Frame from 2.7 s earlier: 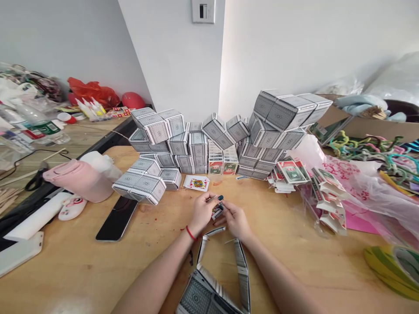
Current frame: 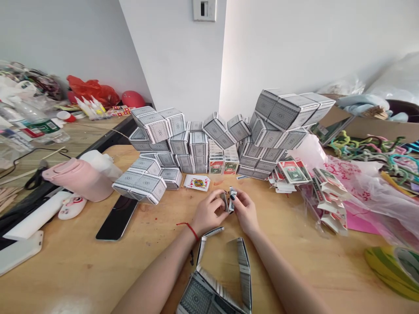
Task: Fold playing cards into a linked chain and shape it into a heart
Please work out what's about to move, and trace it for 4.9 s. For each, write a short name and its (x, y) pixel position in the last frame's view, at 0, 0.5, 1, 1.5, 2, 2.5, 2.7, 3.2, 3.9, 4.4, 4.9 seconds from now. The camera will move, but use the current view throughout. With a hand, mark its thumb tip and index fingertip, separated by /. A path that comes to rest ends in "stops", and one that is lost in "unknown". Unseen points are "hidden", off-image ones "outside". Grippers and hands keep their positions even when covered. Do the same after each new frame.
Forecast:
folded playing card: (232, 198) (229, 202) (228, 203) (229, 206) (233, 197) (226, 199) (224, 198) (229, 197) (224, 198) stops
left hand: (227, 212)/(226, 212) (225, 213)/(226, 211) (225, 212)/(224, 213) (227, 213)/(231, 209) (226, 212)/(227, 210) (225, 207)/(220, 209) (224, 206)/(218, 205) (226, 210)/(224, 205) (225, 209)/(229, 199) (220, 206)/(226, 203) (219, 206)/(222, 209)
right hand: (233, 198)/(231, 190) (228, 201)/(230, 193) (229, 203)/(228, 195) (230, 204)/(230, 198) (230, 202)/(239, 194) (221, 211)/(232, 192) (223, 208)/(233, 189) (232, 203)/(237, 185) (228, 204)/(226, 190) (226, 202)/(221, 196) (227, 202)/(228, 214)

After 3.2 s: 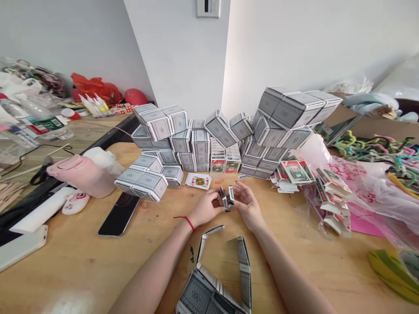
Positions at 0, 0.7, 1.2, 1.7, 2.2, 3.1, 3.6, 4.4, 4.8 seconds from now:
folded playing card: (230, 196) (226, 197) (225, 198) (225, 198) (225, 197) (223, 197) (221, 200) (219, 204) (225, 193)
left hand: (227, 209)/(225, 204) (226, 208)/(230, 198) (221, 205)/(227, 202) (220, 205)/(223, 208) (219, 204)/(225, 186) (218, 204)/(225, 187) (220, 196)/(220, 197) (217, 191)/(213, 205) (209, 190)/(209, 194)
right hand: (233, 202)/(238, 184) (229, 203)/(227, 189) (227, 201)/(222, 195) (228, 201)/(229, 213) (232, 198)/(226, 206) (225, 206)/(219, 201) (225, 204)/(224, 201) (221, 208)/(221, 210) (230, 198)/(228, 199)

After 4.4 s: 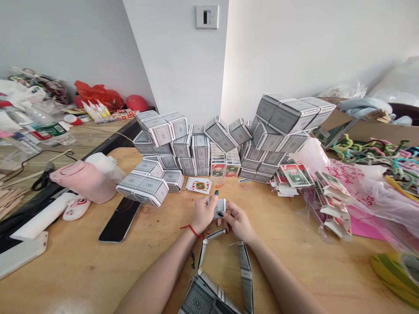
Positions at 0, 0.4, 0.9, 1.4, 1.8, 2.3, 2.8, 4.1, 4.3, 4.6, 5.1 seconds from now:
folded playing card: (220, 208) (225, 197) (226, 202) (224, 202) (223, 203) (223, 203) hidden hidden hidden hidden hidden
face playing card: (199, 185) (199, 185) (199, 183) (228, 198) (231, 193) (229, 196) (227, 200) (225, 210) (225, 210) (224, 211) (223, 206)
ten of hearts card: hidden hidden hidden (198, 185) (200, 185) (204, 189) (212, 192) (225, 205) (225, 204) (224, 204) (222, 200)
left hand: (218, 195)/(214, 209) (209, 194)/(210, 198) (205, 193)/(206, 187) (221, 210)/(230, 204) (208, 195)/(207, 184) (200, 193)/(206, 188) (207, 199)/(214, 199) (216, 201)/(217, 188) (216, 200)/(213, 184) (217, 202)/(219, 193) (215, 198)/(216, 197)
right hand: (222, 212)/(222, 214) (231, 202)/(228, 203) (233, 201)/(230, 200) (239, 199)/(228, 198) (238, 198)/(234, 196) (236, 198)/(232, 199) (234, 199)/(231, 200) (231, 203)/(228, 202) (231, 203)/(229, 201) (230, 204)/(229, 201) (230, 203)/(231, 211)

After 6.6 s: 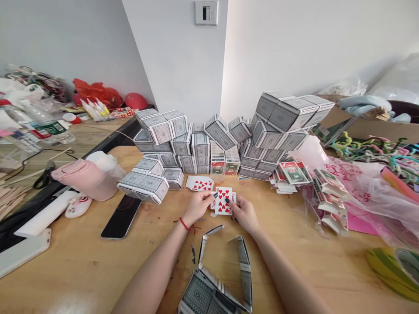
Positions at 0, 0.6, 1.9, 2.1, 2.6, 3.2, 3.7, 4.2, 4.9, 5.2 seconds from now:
left hand: (216, 197)/(217, 202) (217, 197)/(219, 200) (222, 201)/(219, 204) (222, 200)/(217, 205) (217, 198)/(215, 207) (213, 195)/(212, 204) (217, 199)/(217, 206) (224, 204)/(225, 206) (216, 197)/(217, 205) (219, 199)/(219, 207)

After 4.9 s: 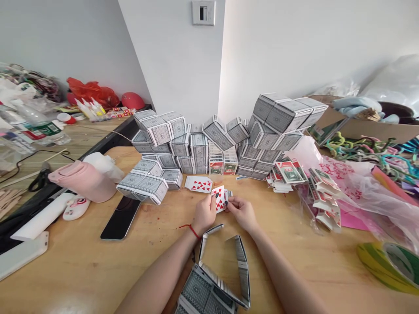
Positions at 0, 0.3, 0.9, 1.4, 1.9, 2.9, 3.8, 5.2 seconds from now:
ten of hearts card: (219, 200) (220, 200) (221, 202) (219, 205) (216, 205) (225, 204) (226, 208) (218, 208)
left hand: (215, 197)/(215, 205) (217, 199)/(218, 207) (218, 198)/(216, 207) (226, 204)/(225, 203) (227, 201)/(222, 206) (217, 198)/(221, 195) (218, 200)/(223, 200) (221, 199)/(218, 203)
right hand: (227, 204)/(224, 202) (226, 204)/(224, 203) (230, 204)/(231, 203) (224, 207)/(228, 206) (221, 208)/(226, 211) (230, 199)/(230, 198) (230, 201)/(230, 200) (223, 203)/(223, 206)

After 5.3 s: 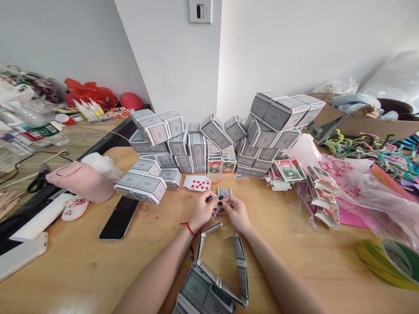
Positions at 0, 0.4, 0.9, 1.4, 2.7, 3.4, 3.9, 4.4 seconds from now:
ten of hearts card: (217, 207) (215, 209) (217, 206) (219, 195) (220, 200) (220, 199) (219, 203) (218, 206)
left hand: (219, 198)/(217, 202) (218, 197)/(215, 204) (219, 197)/(217, 198) (213, 194)/(210, 197) (216, 196)/(218, 193) (216, 195)/(218, 195) (212, 198)/(215, 197) (212, 198)/(216, 199)
right hand: (221, 202)/(222, 205) (220, 203)/(223, 206) (224, 199)/(226, 203) (226, 198)/(225, 194) (226, 198)/(227, 196) (226, 197)/(227, 196) (225, 199)/(225, 198) (223, 201)/(224, 201)

